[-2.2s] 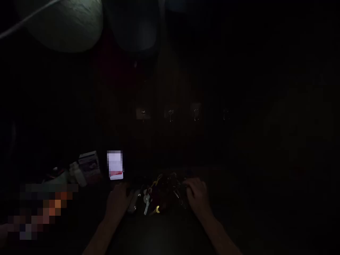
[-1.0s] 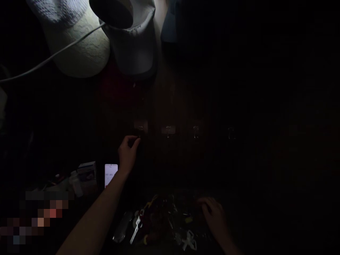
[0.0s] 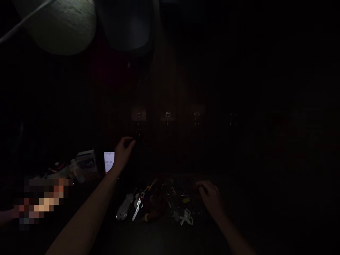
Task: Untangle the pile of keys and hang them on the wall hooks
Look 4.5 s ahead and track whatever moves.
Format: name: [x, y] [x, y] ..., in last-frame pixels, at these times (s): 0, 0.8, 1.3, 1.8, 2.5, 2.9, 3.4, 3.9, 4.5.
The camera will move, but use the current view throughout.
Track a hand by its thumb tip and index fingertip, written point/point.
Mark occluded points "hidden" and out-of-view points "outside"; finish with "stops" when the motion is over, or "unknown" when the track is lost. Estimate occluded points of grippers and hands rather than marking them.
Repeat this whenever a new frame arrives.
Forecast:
black key bunch with red spot: hidden hidden [135, 184] [136, 184] [137, 184] [135, 182] [135, 181] [137, 169] [141, 149]
keyring with white fob and round tag: [129, 205] [129, 205] [133, 204] [138, 203] stops
key with yellow cord loop: [151, 186] [158, 186] [170, 189] [168, 195] stops
left hand: [135, 141]/[133, 139] [167, 209]/[163, 185] [188, 222]/[180, 193] [155, 191]/[158, 185] [138, 182]/[140, 182] [135, 176]/[136, 176] [133, 172]/[132, 176] [138, 166]/[134, 162] [142, 145]/[138, 141]

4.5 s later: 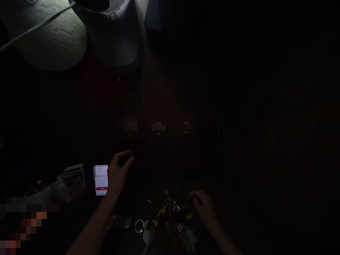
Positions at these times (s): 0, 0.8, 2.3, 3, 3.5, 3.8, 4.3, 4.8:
black key bunch with red spot: [132, 161] [130, 144] stops
keyring with white fob and round tag: [127, 224] [127, 224] [127, 224] [127, 224] [131, 227] [129, 226] [123, 235] [130, 233]
key with yellow cord loop: [163, 210] [163, 210] [163, 210] [163, 211] [169, 205] stops
left hand: [133, 157]/[129, 153] [132, 138]/[127, 131] [146, 211]/[150, 200] [153, 224]/[163, 216] [133, 204]/[135, 204] [130, 204]/[132, 205] [124, 204]/[127, 203] [137, 223]/[138, 225]
right hand: [194, 197]/[189, 200] [194, 197]/[189, 199] [193, 197]/[188, 199] [171, 221]/[165, 211] [179, 207]/[175, 206] [185, 201]/[178, 201] [187, 199]/[180, 199] [188, 198]/[181, 198]

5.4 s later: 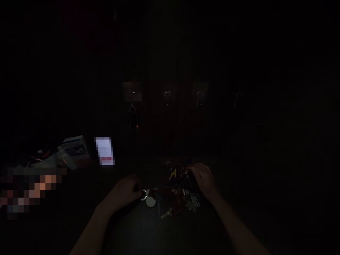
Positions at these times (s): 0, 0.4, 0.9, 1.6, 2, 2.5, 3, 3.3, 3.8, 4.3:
keyring with white fob and round tag: [142, 196] [143, 195] [134, 187] [136, 188] [140, 186] [150, 180] [142, 164] [130, 151] [133, 127] [131, 126]
left hand: [140, 191]/[142, 192] [143, 189]/[142, 190] [137, 170]/[138, 169] [140, 172]/[141, 166] [140, 169]/[144, 169] [151, 172]/[153, 173] [136, 152]/[138, 154] [124, 135]/[125, 137] [127, 107]/[128, 111] [130, 105]/[130, 110]
right hand: [193, 169]/[185, 170] [193, 168]/[187, 171] [192, 168]/[186, 173] [149, 177]/[144, 172] [151, 175]/[149, 177] [157, 168]/[157, 171] [160, 166]/[159, 168] stops

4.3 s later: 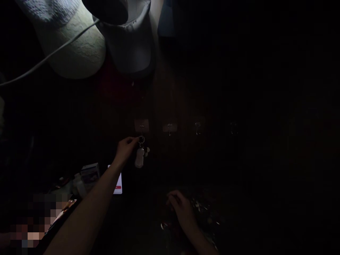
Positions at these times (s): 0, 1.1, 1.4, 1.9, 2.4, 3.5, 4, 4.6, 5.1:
key with small ring and dark red strap: [165, 226] [165, 226] [165, 226] [168, 224] [153, 211] [148, 215] stops
key with yellow cord loop: [182, 206] [182, 206] [182, 206] [182, 206] [182, 206] [190, 235] [190, 229] [175, 215] [173, 214]
left hand: [140, 137]/[140, 141] [141, 176]/[139, 177] [155, 198]/[156, 198] [169, 231]/[174, 224] [149, 206]/[153, 205] [140, 200]/[145, 193] [178, 242]/[184, 233] [157, 214]/[158, 215] [155, 211]/[158, 207]
right hand: [169, 195]/[167, 197] [179, 188]/[178, 189] [183, 185]/[182, 186] [192, 182]/[190, 182] [193, 192]/[191, 192] [184, 214]/[192, 228] [192, 199]/[195, 210] [199, 197]/[199, 205] [203, 227]/[199, 222]

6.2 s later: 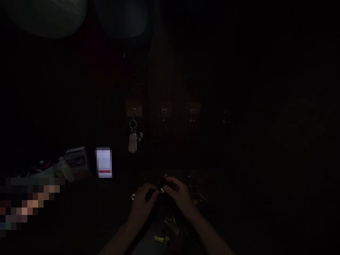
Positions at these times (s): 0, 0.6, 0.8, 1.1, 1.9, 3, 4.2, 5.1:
small keys with orange tag: [163, 186] [163, 170] [164, 152] [163, 136] stops
dark red keychain: hidden hidden hidden hidden hidden [176, 198] [175, 194] [164, 189]
left hand: [158, 191]/[158, 191] [140, 181]/[142, 177] [139, 179]/[141, 177] [138, 178]/[141, 177] [138, 178]/[141, 178] [144, 183]/[146, 182] [154, 192]/[154, 195] [160, 192]/[161, 189]
right hand: [163, 186]/[163, 182] [167, 163]/[170, 166] [168, 144]/[169, 146] [167, 128]/[168, 130] [163, 128]/[165, 131] [179, 170]/[178, 170] [177, 186]/[170, 184] [166, 184]/[166, 182]

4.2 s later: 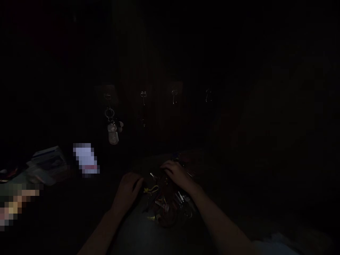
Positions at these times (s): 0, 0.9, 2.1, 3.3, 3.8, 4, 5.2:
dark red keychain: [163, 177] [151, 175] [146, 179] [157, 146] [147, 114] [146, 113] [145, 112]
left hand: [142, 179]/[144, 182] [148, 178]/[150, 175] [142, 171]/[150, 183] [127, 169]/[131, 175] stops
right hand: [165, 170]/[159, 169] [154, 169]/[154, 168] [148, 177]/[148, 176] [157, 136]/[158, 138] [146, 102]/[146, 105] [144, 102]/[144, 105] [160, 142]/[157, 138]

